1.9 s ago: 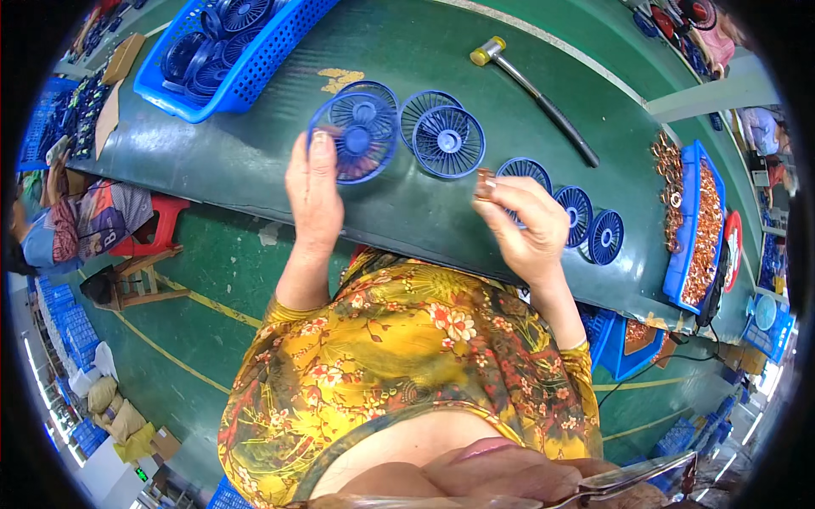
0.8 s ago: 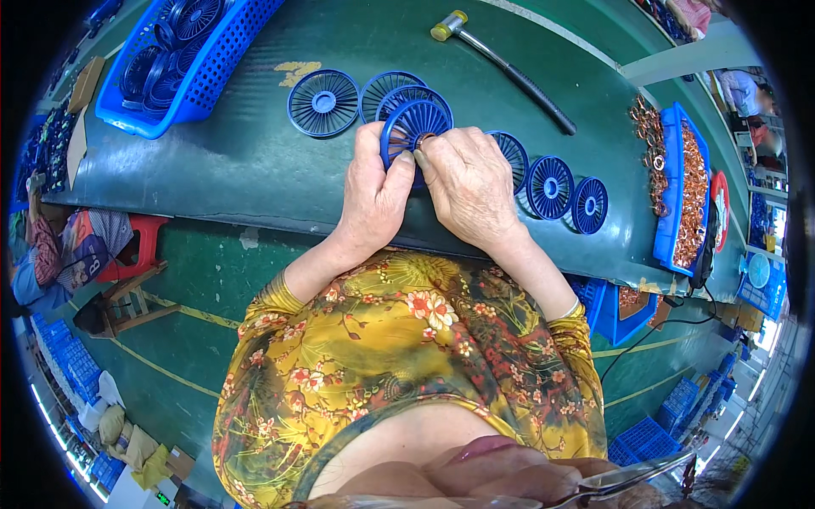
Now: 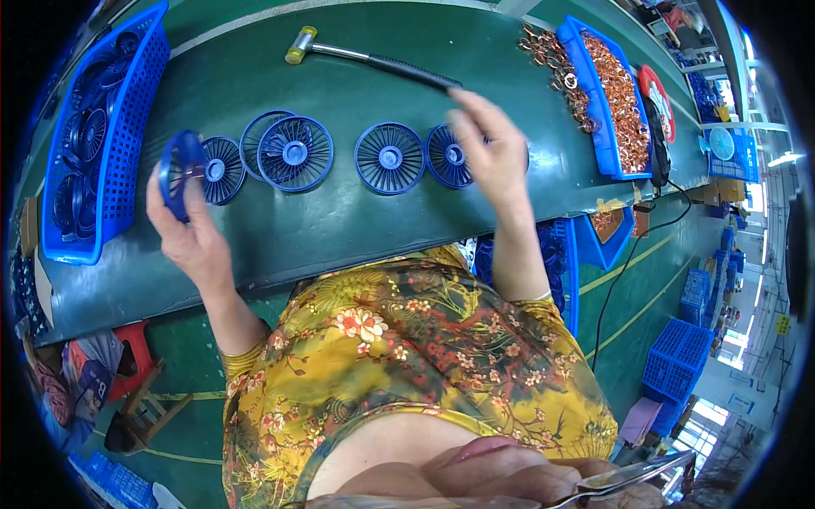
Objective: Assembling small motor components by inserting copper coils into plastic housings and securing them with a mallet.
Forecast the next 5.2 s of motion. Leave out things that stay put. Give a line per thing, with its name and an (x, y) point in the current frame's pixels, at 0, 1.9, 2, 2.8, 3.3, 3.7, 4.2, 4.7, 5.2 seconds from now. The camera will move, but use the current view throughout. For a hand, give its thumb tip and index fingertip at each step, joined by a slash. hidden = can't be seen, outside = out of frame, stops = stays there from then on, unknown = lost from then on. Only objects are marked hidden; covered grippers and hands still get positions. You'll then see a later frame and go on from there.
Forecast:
yellow-headed mallet: (367, 59) (604, 192) (600, 190) (494, 197) (541, 176) (470, 217) (453, 188) (432, 202) (483, 159)
round blue spoked housing: (182, 176) (181, 194) stops
round blue spoked housing: (295, 154) (295, 154) (295, 154) (295, 154) (295, 154) (295, 154) (295, 154) (295, 154) (369, 168)
round blue spoked housing: (390, 158) (390, 158) (390, 158) (390, 158) (390, 158) (389, 156) (398, 163) (398, 171) (425, 95)
round blue spoked housing: (452, 155) (452, 155) (452, 155) (459, 158) (459, 159) (487, 113) stops
left hand: (189, 181)/(162, 165) (509, 181)/(517, 101) (509, 182)/(516, 101) (453, 191)/(463, 98) (458, 190)/(456, 91) (391, 185)/(396, 85) (396, 193)/(396, 93) (337, 194)/(346, 89) (384, 207)/(380, 114)
right hand: (453, 120)/(456, 96) (571, 249)/(577, 221) (569, 245)/(577, 218) (520, 248)/(520, 219) (542, 237)/(545, 210) (504, 257)/(499, 232) (496, 237)/(494, 209) (477, 241)/(471, 210) (514, 226)/(512, 194)

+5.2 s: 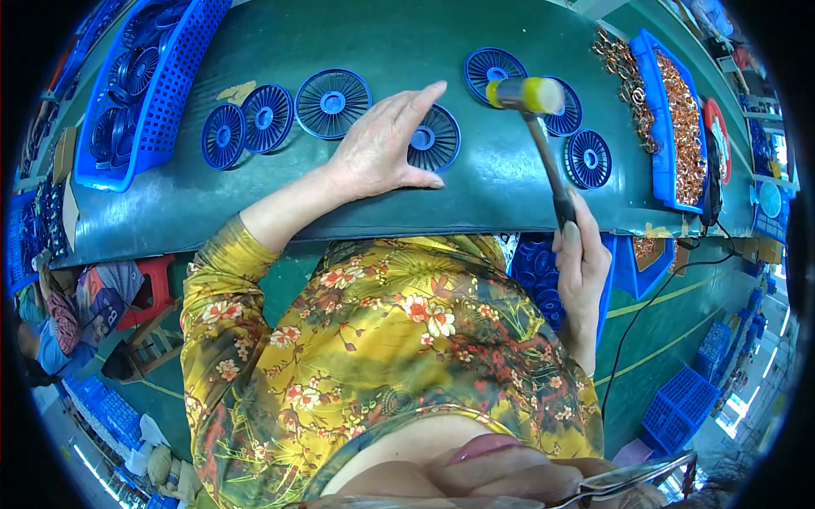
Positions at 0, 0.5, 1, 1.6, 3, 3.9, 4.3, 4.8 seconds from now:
yellow-headed mallet: (544, 150) (452, 161) (452, 150) (532, 127) (356, 137) (320, 151) (594, 140) outside
round blue spoked housing: (223, 136) (223, 136) (223, 136) (223, 136) (223, 136) (287, 153) (336, 160) (420, 15)
round blue spoked housing: (266, 118) (266, 118) (266, 118) (266, 118) (331, 146) (364, 94) (364, 94) outside
round blue spoked housing: (332, 103) (332, 103) (352, 102) (380, 133) (444, 85) (444, 85) (444, 85) outside
round blue spoked housing: (424, 137) (428, 136) (445, 94) (445, 94) (445, 94) (445, 94) (445, 94) outside
round blue spoked housing: (587, 159) (587, 159) (587, 159) (587, 159) (587, 159) (587, 159) (587, 159) outside
left hand: (433, 182)/(443, 85) (434, 184)/(422, 72) (368, 148)/(360, 62) (391, 169)/(375, 72) (356, 178)/(299, 81) (317, 177)/(251, 110) (353, 202)/(337, 127) (426, 39)/(431, 6)
right hand: (562, 228)/(565, 195) (511, 218)/(508, 184) (511, 207)/(509, 180) (548, 209)/(545, 170) (470, 185)/(460, 149) (420, 181)/(415, 155) (582, 186)/(599, 192) (491, 28)/(518, 23)

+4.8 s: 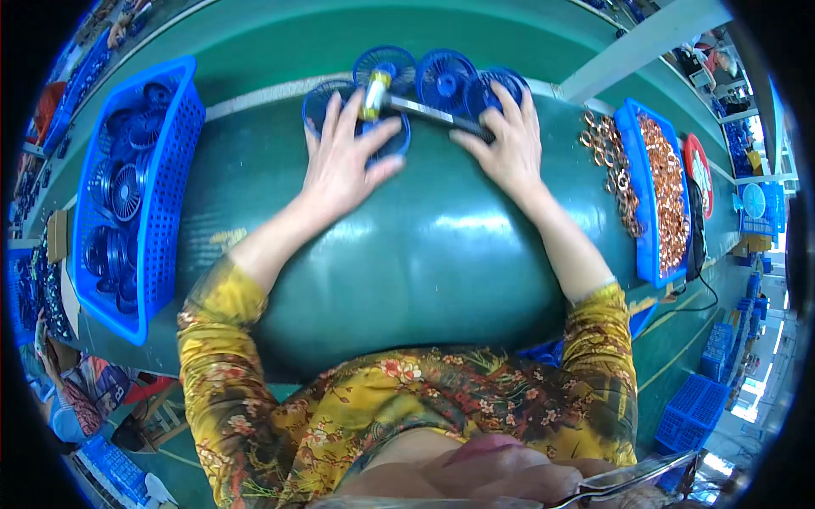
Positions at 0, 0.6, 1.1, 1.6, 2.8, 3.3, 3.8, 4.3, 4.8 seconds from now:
yellow-headed mallet: (427, 112) (462, 150) (479, 186) stops
blue perforated plastic basket: (131, 197) (131, 197) (131, 197) (131, 197) (196, 126) (244, 70) (221, 85) (230, 85) (188, 74)
pile of blue spoked housings: (121, 197) (121, 197) (121, 197) (121, 197) (188, 138) (248, 115) (236, 210) (244, 230) (244, 230)
left hand: (390, 163)/(393, 124) (344, 60)/(331, 25) (365, 84)/(359, 49) (163, 196)/(123, 183) (95, 221)/(73, 209) (106, 121)/(97, 113) (95, 129)/(95, 131) (116, 147)/(110, 132) (76, 187)/(75, 179)
right hand: (457, 136)/(485, 124) (484, 166)/(503, 155) (558, 135)/(569, 146) (576, 139)/(582, 149) (399, 89)/(400, 73) (430, 101)/(431, 82) (423, 110)/(433, 80) (401, 117)/(385, 100) (333, 117)/(345, 73)

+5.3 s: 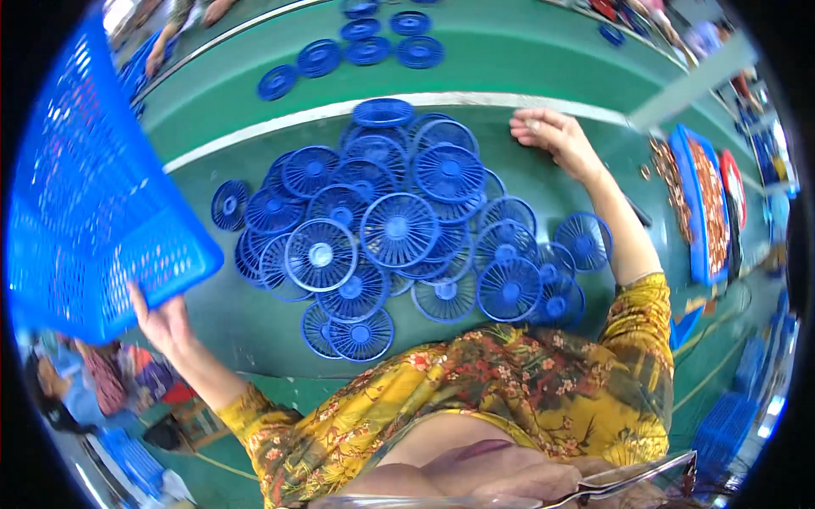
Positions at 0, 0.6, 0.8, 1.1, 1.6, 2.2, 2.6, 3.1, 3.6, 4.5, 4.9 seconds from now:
blue perforated plastic basket: (96, 216) (451, 89) (564, 140) (597, 152) (715, 373) (599, 296) stops
pile of blue spoked housings: (388, 229) (388, 229) (388, 229) (388, 229) (388, 229) (388, 229) (388, 229) (223, 186) (181, 181) (185, 161) (201, 159)
round blue spoked housing: (582, 241) (582, 241) (582, 241) (582, 241) (582, 241) (434, 165) (460, 175) (418, 161) (370, 148) (422, 155) (422, 155)
left hand: (132, 274)/(136, 257) (254, 151)/(281, 129) (360, 120)/(373, 96) (420, 143)/(413, 91) (448, 216)/(477, 178) (428, 235)/(437, 185) (433, 237)/(437, 192) (379, 221)/(387, 183) (352, 211)/(353, 167) (323, 173)/(322, 141) (416, 202)/(423, 148)
right hand: (534, 125)/(518, 116) (501, 278)/(510, 196) (536, 279)/(546, 220) (555, 244)/(553, 202) (690, 325)/(699, 307) (537, 118)/(525, 98) (276, 73)/(280, 60) (195, 147)/(191, 143) (203, 109)/(188, 99) (541, 102)/(545, 98) (513, 72)/(526, 82)

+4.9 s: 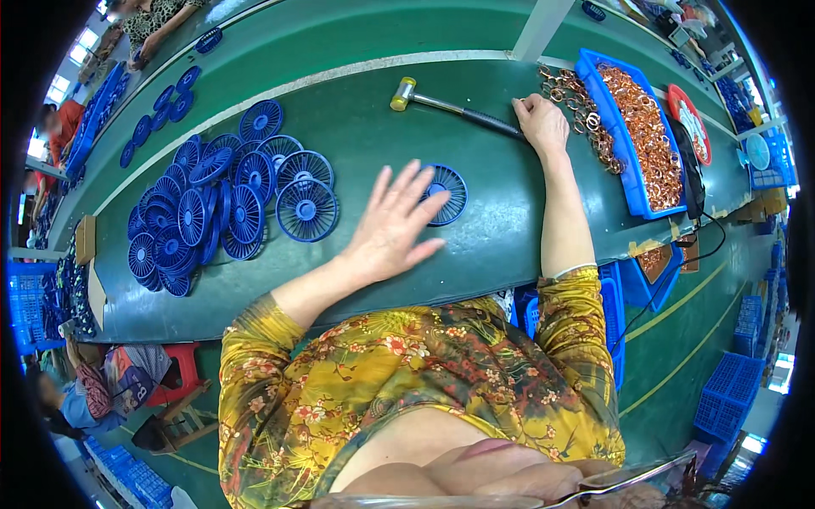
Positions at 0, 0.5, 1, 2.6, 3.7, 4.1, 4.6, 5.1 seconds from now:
round blue spoked housing: (438, 195) (429, 190) (408, 204) (455, 261) (465, 253) (462, 248) (451, 241) (448, 242)
small copper ring: hidden (511, 95) (467, 197) (458, 272) (470, 263) (466, 257) (471, 244) (475, 242)
left hand: (435, 239)/(442, 193) (432, 201)/(428, 172) (421, 233)/(418, 191) (454, 281)/(452, 236) (467, 270)/(459, 225) (462, 261)/(454, 222) (441, 239)/(436, 203) (436, 239)/(430, 206)
right hand: (515, 102)/(526, 109) (509, 105)/(514, 102) (462, 212)/(472, 204) (463, 272)/(462, 221) (474, 259)/(478, 218) (468, 255)/(479, 215) (462, 258)/(477, 255) (467, 251)/(477, 252)

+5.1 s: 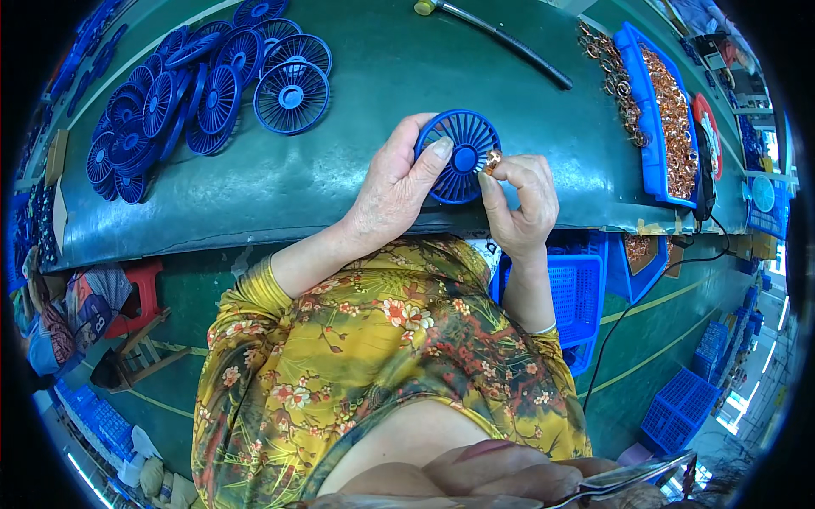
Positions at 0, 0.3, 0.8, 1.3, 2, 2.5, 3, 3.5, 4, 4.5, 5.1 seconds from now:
round blue spoked housing: (458, 157) (477, 145) (471, 151) (461, 182) (469, 148) (472, 152) (471, 145) (470, 143) (470, 162) (475, 142) (479, 144)
small copper ring: (492, 162) (491, 170) (499, 164) (481, 156) (497, 160) (489, 154) (483, 153) (481, 149) (480, 174) (483, 158) hidden
left hand: (448, 146)/(444, 112) (471, 170)/(489, 141) (477, 184)/(483, 160) (466, 162)/(468, 139) (454, 142)/(452, 112) (461, 162)/(457, 127) (461, 170)/(456, 132) (454, 168)/(445, 139) (480, 166)/(479, 128) (484, 146)/(476, 115) (446, 151)/(443, 92)
right hand: (479, 172)/(494, 173) (482, 186)/(493, 178) (523, 161)/(508, 168) (474, 177)/(484, 168) (481, 173)/(500, 175) (476, 167)/(492, 172) (472, 165)/(485, 166) (470, 161)/(486, 154) (481, 176)/(477, 142) (491, 132)/(494, 105) (593, 89)/(602, 94)

